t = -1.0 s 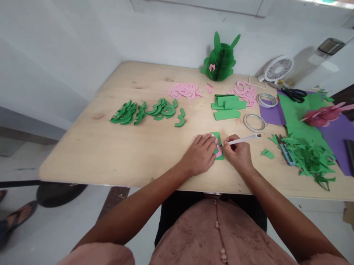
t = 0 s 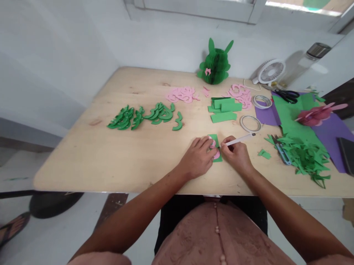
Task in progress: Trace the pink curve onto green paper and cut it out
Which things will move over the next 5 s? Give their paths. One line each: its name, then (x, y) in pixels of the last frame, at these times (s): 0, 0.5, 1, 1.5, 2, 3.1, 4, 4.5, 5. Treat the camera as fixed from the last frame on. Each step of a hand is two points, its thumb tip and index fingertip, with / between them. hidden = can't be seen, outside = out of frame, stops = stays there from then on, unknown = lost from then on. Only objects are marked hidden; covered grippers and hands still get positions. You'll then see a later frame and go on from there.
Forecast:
white pen with dark tip: (237, 141) (237, 144) (237, 145) (238, 144) (239, 145) (240, 147) (241, 146) (241, 151) (242, 150)

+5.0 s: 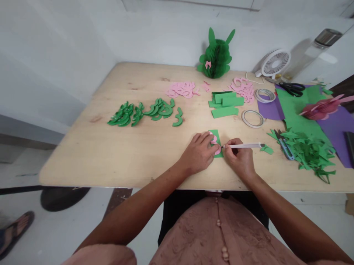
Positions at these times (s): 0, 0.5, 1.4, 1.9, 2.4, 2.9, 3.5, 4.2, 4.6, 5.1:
white pen with dark tip: (243, 146) (243, 146) (243, 147) (243, 146) (243, 146) (243, 146) (243, 147) (245, 151) (240, 153) (239, 155)

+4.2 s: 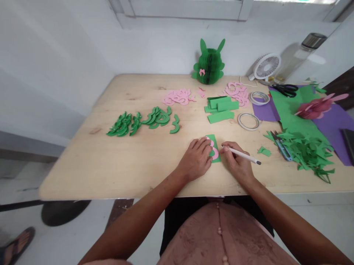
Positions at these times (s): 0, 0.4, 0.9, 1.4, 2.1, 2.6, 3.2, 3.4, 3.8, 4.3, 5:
white pen with dark tip: (242, 155) (238, 157) (237, 159) (234, 159) (239, 155) (241, 152) stops

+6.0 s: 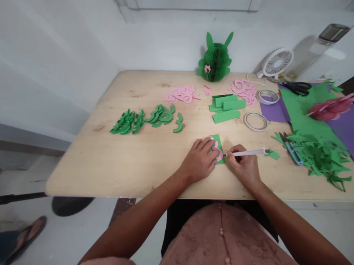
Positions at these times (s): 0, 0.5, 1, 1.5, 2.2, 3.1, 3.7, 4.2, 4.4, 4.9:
white pen with dark tip: (247, 153) (247, 153) (246, 153) (246, 153) (246, 153) (246, 153) (245, 154) (249, 153) (249, 161) (241, 170)
right hand: (229, 154)/(229, 156) (230, 155)/(229, 157) (229, 154)/(229, 157) (229, 155)/(229, 158) (228, 155)/(228, 158) (227, 156)/(227, 159) (225, 157)/(226, 160) (229, 153)/(228, 154) (229, 156)/(225, 153) (227, 160)/(220, 156)

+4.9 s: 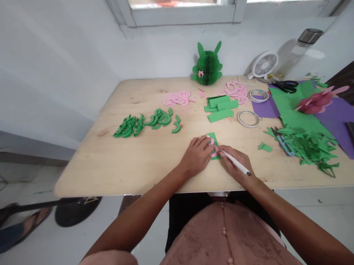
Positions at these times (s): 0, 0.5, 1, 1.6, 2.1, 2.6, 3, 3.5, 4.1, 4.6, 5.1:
white pen with dark tip: (235, 162) (236, 161) (242, 155) (236, 158) stops
right hand: (222, 154)/(216, 151) (222, 154)/(217, 150) (223, 155)/(223, 155) (217, 157)/(217, 159) stops

